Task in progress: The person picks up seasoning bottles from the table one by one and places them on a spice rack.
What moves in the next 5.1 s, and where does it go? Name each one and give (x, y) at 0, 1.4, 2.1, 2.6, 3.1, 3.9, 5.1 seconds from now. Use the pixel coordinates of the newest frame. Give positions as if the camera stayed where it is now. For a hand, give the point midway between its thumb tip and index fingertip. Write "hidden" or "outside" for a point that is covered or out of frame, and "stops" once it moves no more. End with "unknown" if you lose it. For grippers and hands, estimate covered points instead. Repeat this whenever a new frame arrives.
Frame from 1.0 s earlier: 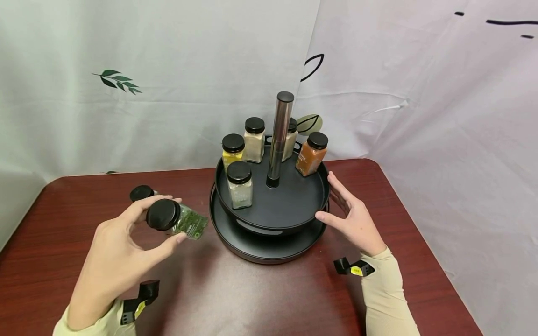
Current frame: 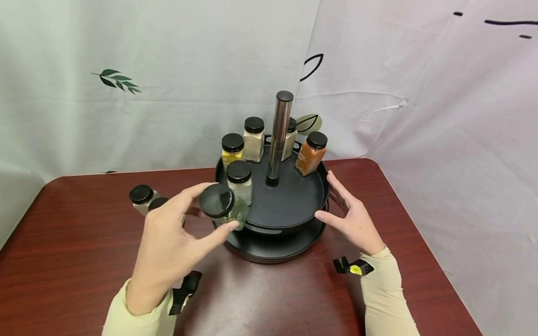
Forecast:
green herb jar with black lid: (224, 207) (270, 201) (275, 197) (275, 197) (252, 193) stops
left hand: (220, 208) (271, 199) (274, 195) (273, 194) (257, 202) (164, 190) (154, 208)

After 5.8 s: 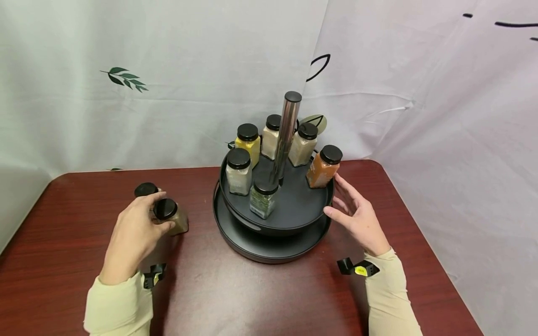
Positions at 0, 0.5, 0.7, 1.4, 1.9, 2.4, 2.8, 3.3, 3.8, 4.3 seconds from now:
brown spice jar with black lid: (171, 217) (173, 216) (173, 215) (172, 216) (170, 215) (167, 211) (165, 204) (167, 200) (183, 203) (212, 210)
left hand: (162, 210) (166, 207) (166, 208) (164, 221) (162, 215) (155, 207) (154, 201) (158, 197) (174, 201) (205, 208)

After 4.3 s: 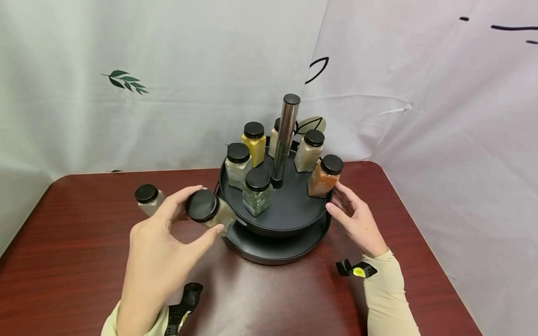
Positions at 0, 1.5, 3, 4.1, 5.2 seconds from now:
brown spice jar with black lid: (212, 211) (282, 206) (267, 205) stops
left hand: (205, 209) (283, 201) (248, 207) (147, 187) (143, 195)

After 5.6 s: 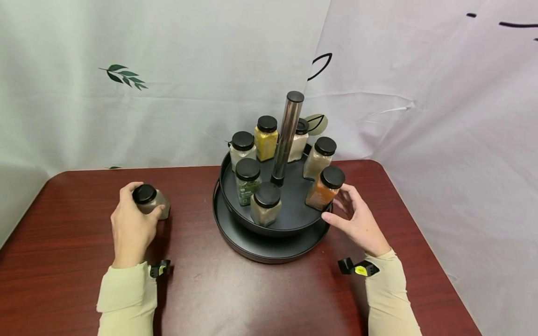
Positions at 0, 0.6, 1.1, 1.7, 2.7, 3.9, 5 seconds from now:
gray spice jar with black lid: (152, 201) (153, 206) (149, 200) (151, 198) (207, 219) (302, 204) (301, 200)
left hand: (140, 195) (140, 199) (137, 192) (137, 191) (202, 218) (300, 206) (297, 197)

